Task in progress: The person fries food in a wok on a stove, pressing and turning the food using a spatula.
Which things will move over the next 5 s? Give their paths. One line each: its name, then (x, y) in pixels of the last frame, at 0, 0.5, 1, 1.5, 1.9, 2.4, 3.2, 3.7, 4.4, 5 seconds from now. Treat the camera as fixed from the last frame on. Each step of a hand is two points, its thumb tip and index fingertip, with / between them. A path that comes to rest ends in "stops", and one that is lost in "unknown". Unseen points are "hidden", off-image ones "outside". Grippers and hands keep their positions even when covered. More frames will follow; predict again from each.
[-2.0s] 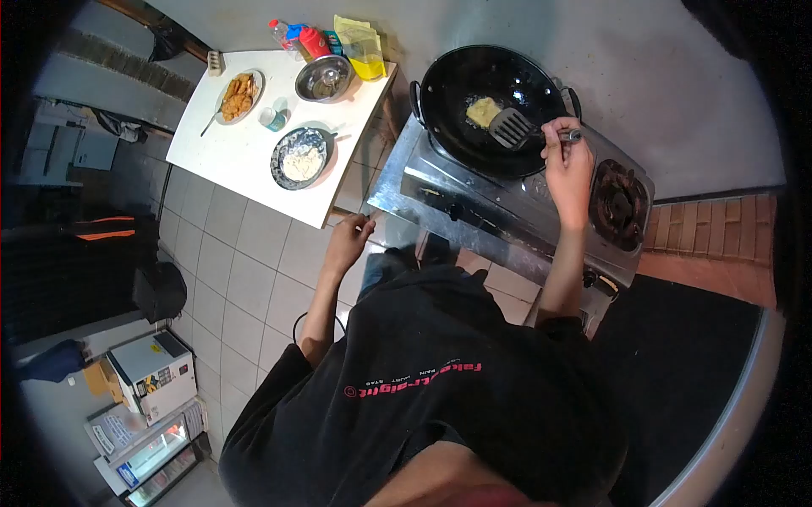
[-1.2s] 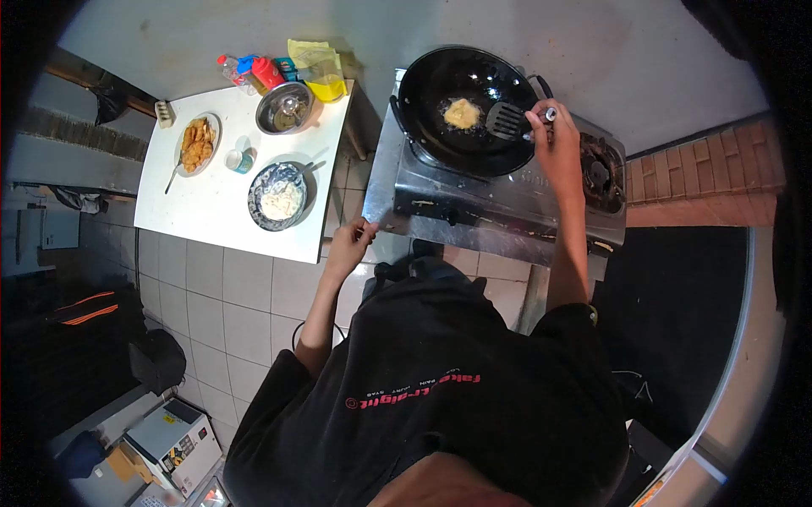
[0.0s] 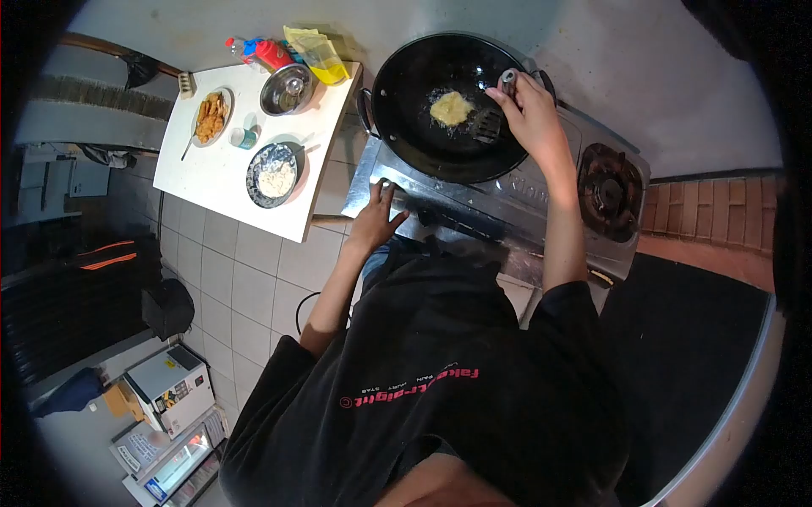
slotted metal spatula: (488, 123) (491, 125) (489, 122) (491, 119) (478, 123) (478, 120) (469, 118) (478, 104) (492, 125) (458, 112)
right hand: (490, 90)/(507, 89) (496, 93)/(511, 90) (496, 93)/(511, 92) (497, 93)/(513, 88) (488, 100)/(504, 102) (492, 99)/(508, 104) (484, 92)/(501, 98) (497, 91)/(505, 94) (554, 131)/(550, 128) (492, 125)/(486, 125)

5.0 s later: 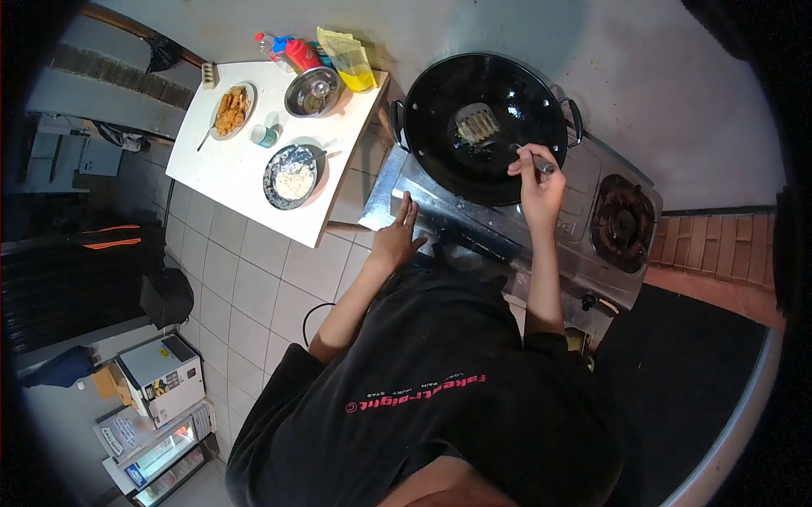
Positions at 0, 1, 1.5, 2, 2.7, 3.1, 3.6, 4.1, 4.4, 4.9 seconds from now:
slotted metal spatula: (492, 136) (533, 123) (523, 117) (525, 113) (496, 136) (507, 127) (517, 118) (532, 119) (521, 118) (523, 120)
right hand: (524, 151)/(518, 151) (549, 156)/(550, 153) (533, 154)/(533, 148) (536, 145)/(535, 140) (527, 156)/(524, 155) (533, 146)/(532, 144) (525, 145)/(528, 139) (538, 150)/(539, 145) stops

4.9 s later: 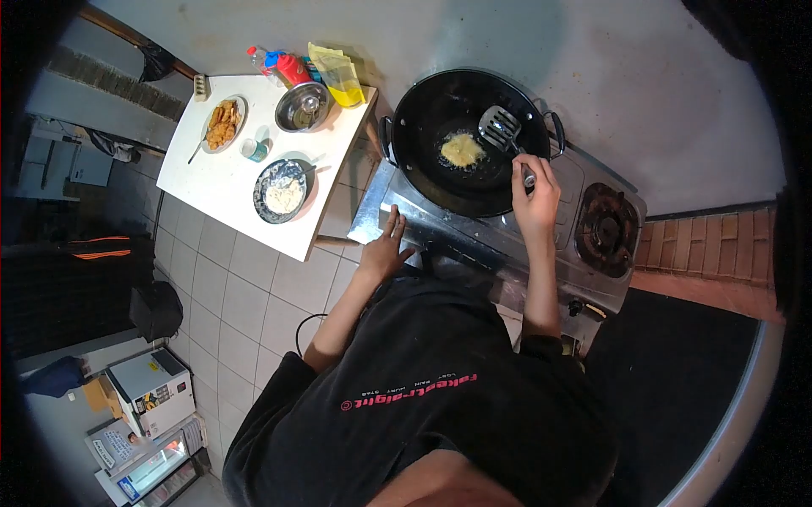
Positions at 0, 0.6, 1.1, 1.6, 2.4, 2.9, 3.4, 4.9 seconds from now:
slotted metal spatula: (506, 134) (494, 178) (485, 174) (498, 175) (502, 165) (503, 163) (503, 164) (490, 145)
yellow battered fritter: (462, 150) (462, 150) (462, 150) (462, 150) (462, 150) (462, 150) (462, 150) (467, 132)
left hand: (414, 253)/(400, 216) (414, 252)/(401, 215) (412, 254)/(401, 216) (412, 253)/(401, 216) (413, 255)/(400, 216) (414, 255)/(400, 216) (414, 254)/(400, 215) (388, 183)/(390, 199)
right hand: (518, 164)/(520, 161) (514, 172)/(519, 177) (496, 157)/(507, 166) (508, 145)/(524, 156) (514, 159)/(522, 158) (515, 161)/(524, 160) (517, 154)/(530, 162) (499, 150)/(511, 155)

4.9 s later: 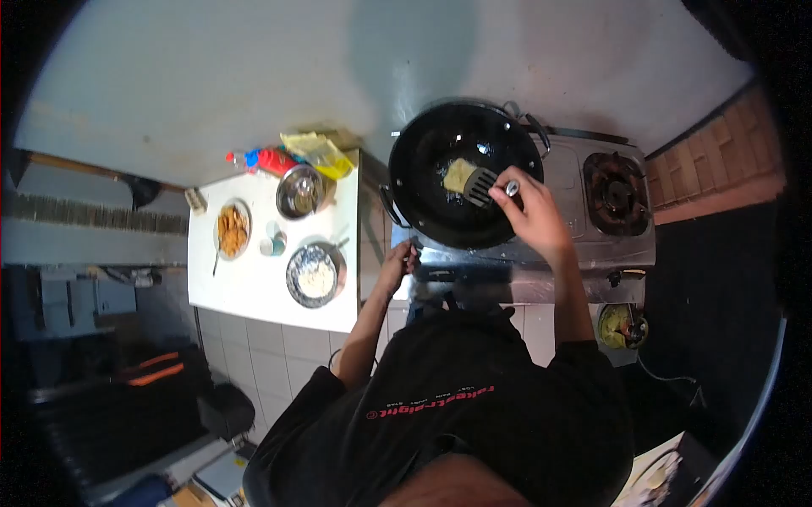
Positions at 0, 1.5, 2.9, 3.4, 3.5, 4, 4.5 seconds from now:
slotted metal spatula: (485, 188) (517, 214) (501, 197) (494, 193) (497, 199) (481, 200) (480, 205)
left hand: (407, 240)/(414, 254) (381, 231)/(378, 233) (399, 236)/(393, 220) (400, 237)/(394, 222) (400, 238)/(396, 223) (398, 237)/(398, 225) (397, 232)/(402, 225)
right hand: (494, 190)/(507, 188) (535, 187)/(544, 186) (490, 144)/(501, 141) (489, 149)/(502, 145) (487, 151)/(502, 149) (478, 154)/(494, 154) (472, 152)/(491, 155)

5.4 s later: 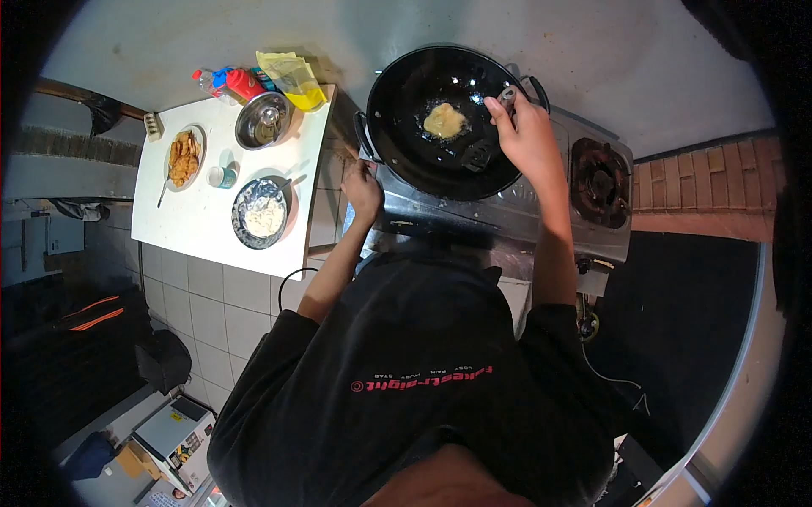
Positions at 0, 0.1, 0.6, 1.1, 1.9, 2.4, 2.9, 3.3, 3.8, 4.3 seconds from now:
slotted metal spatula: (480, 152) (474, 143) (481, 136) (488, 146) (481, 140) (484, 128) (474, 126) (506, 129) (520, 146) (480, 134)
right hand: (489, 98)/(501, 106) (496, 98)/(506, 105) (500, 102)/(512, 109) (501, 105)/(514, 116) (494, 108)/(506, 105) (500, 104)/(514, 113) (490, 93)/(504, 101) (531, 118)/(538, 123) (527, 131)/(541, 134) (500, 104)/(511, 113)

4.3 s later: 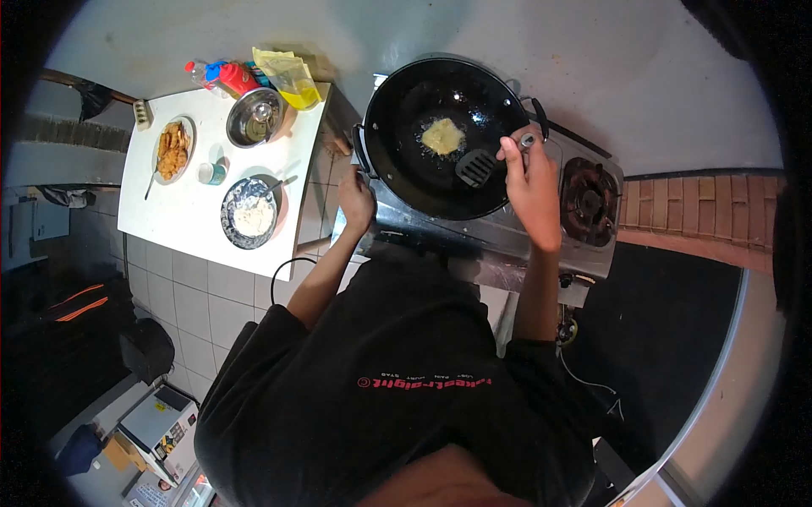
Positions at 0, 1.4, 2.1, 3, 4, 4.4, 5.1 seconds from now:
slotted metal spatula: (481, 166) (463, 156) (466, 157) (476, 171) (476, 164) stops
right hand: (505, 140)/(513, 147) (498, 124)/(502, 135) (501, 134)/(505, 144) stops

